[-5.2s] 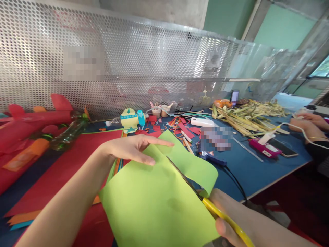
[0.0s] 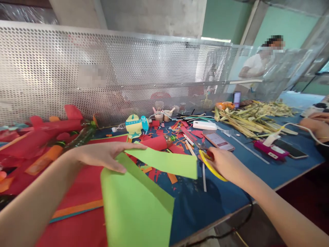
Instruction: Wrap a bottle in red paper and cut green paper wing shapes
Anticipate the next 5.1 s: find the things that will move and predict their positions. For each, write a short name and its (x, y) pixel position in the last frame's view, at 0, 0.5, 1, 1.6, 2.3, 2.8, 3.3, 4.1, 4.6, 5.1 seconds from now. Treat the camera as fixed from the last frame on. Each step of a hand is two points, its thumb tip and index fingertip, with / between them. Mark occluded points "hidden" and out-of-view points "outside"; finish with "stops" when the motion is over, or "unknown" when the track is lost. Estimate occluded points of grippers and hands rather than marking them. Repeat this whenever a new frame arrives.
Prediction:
large green paper sheet: (136, 209) (100, 181) (101, 188) stops
green paper strip: (167, 162) (115, 147) (111, 120) (163, 194) (161, 175) (163, 178) (164, 182) (164, 182) (165, 178) (166, 175)
yellow-handled scissors: (207, 159) (182, 148) stops
left hand: (127, 169)/(146, 148) (93, 153)/(105, 147) (107, 115)/(110, 110) (155, 166)/(153, 163) (156, 171)/(159, 167) (158, 171)/(163, 171) (156, 172)/(163, 172) (156, 173)/(162, 173) (169, 187)/(167, 174) (172, 190)/(174, 188)
right hand: (202, 155)/(209, 160) (181, 146)/(185, 145) (178, 137)/(179, 131) (162, 191)/(159, 193) (161, 175)/(169, 178) (162, 165)/(165, 166) (163, 167)/(166, 168) (162, 166)/(166, 169) (165, 163)/(168, 166) (167, 159)/(169, 162)

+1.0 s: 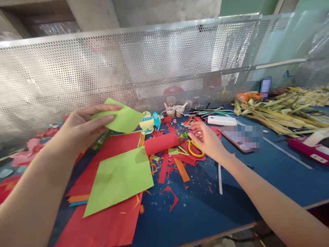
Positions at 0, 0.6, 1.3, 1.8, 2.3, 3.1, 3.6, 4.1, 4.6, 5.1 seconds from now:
green paper strip: (121, 118) (173, 191) (172, 172) (174, 176) (175, 179) (174, 179) (175, 175) (177, 172) (174, 171) (158, 157)
left hand: (116, 114)/(119, 108) (166, 162)/(164, 159) (167, 168)/(170, 163) (168, 167)/(173, 168) (167, 169)/(174, 169) (166, 169)/(173, 170) (179, 186)/(177, 171) (183, 188)/(185, 186) (182, 186)/(182, 183) (172, 172)/(172, 167)
right hand: (189, 134)/(190, 127) (173, 188)/(170, 190) (172, 172)/(180, 176) (173, 162)/(175, 163) (173, 164)/(176, 165) (173, 163)/(176, 166) (176, 160)/(178, 164) (178, 156)/(179, 159) (177, 155)/(176, 155) (167, 174)/(170, 180)

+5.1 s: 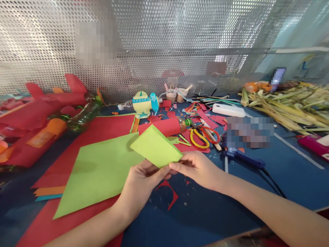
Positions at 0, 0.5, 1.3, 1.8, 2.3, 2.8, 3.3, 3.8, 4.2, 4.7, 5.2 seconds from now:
green paper strip: (155, 146) (157, 142) (165, 146) (177, 181) (186, 200) (189, 201) (191, 204) (190, 202) (198, 210) (202, 215) (202, 215)
cream-white marker pen: (214, 142) (214, 142) (214, 142) (214, 142) (214, 142) (214, 142) (214, 142) (213, 134) (214, 125) (195, 164) (191, 171)
left hand: (174, 167)/(173, 160) (171, 162)/(170, 156) (160, 151)/(164, 153) (161, 152)/(165, 155) (171, 167)/(165, 147) (170, 175)/(178, 170) (180, 210)/(187, 197) (180, 215)/(189, 195) (183, 232)/(193, 204) (170, 174)/(173, 164) (175, 181)/(178, 183)
right hand: (167, 169)/(169, 176) (172, 155)/(169, 162) (176, 154)/(179, 149) (185, 168)/(182, 167) (191, 179)/(190, 178) (210, 124)/(208, 128) (206, 126)/(208, 126) (203, 131)/(206, 128) (211, 121)/(206, 114) (180, 153)/(179, 167) (168, 185)/(180, 175)

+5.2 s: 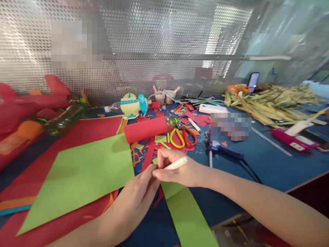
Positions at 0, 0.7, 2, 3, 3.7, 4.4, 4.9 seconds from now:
cream-white marker pen: (175, 165) (184, 142) (175, 155) (178, 151) (182, 148) (176, 155) (175, 156)
left hand: (160, 177)/(164, 179) (160, 175)/(160, 178) (172, 200)/(174, 185) stops
right hand: (152, 180)/(165, 170) (174, 134)/(176, 145) (161, 157)/(169, 158) (165, 150)/(173, 153) (172, 151)/(179, 151) (161, 156)/(169, 157) (161, 159)/(168, 159)

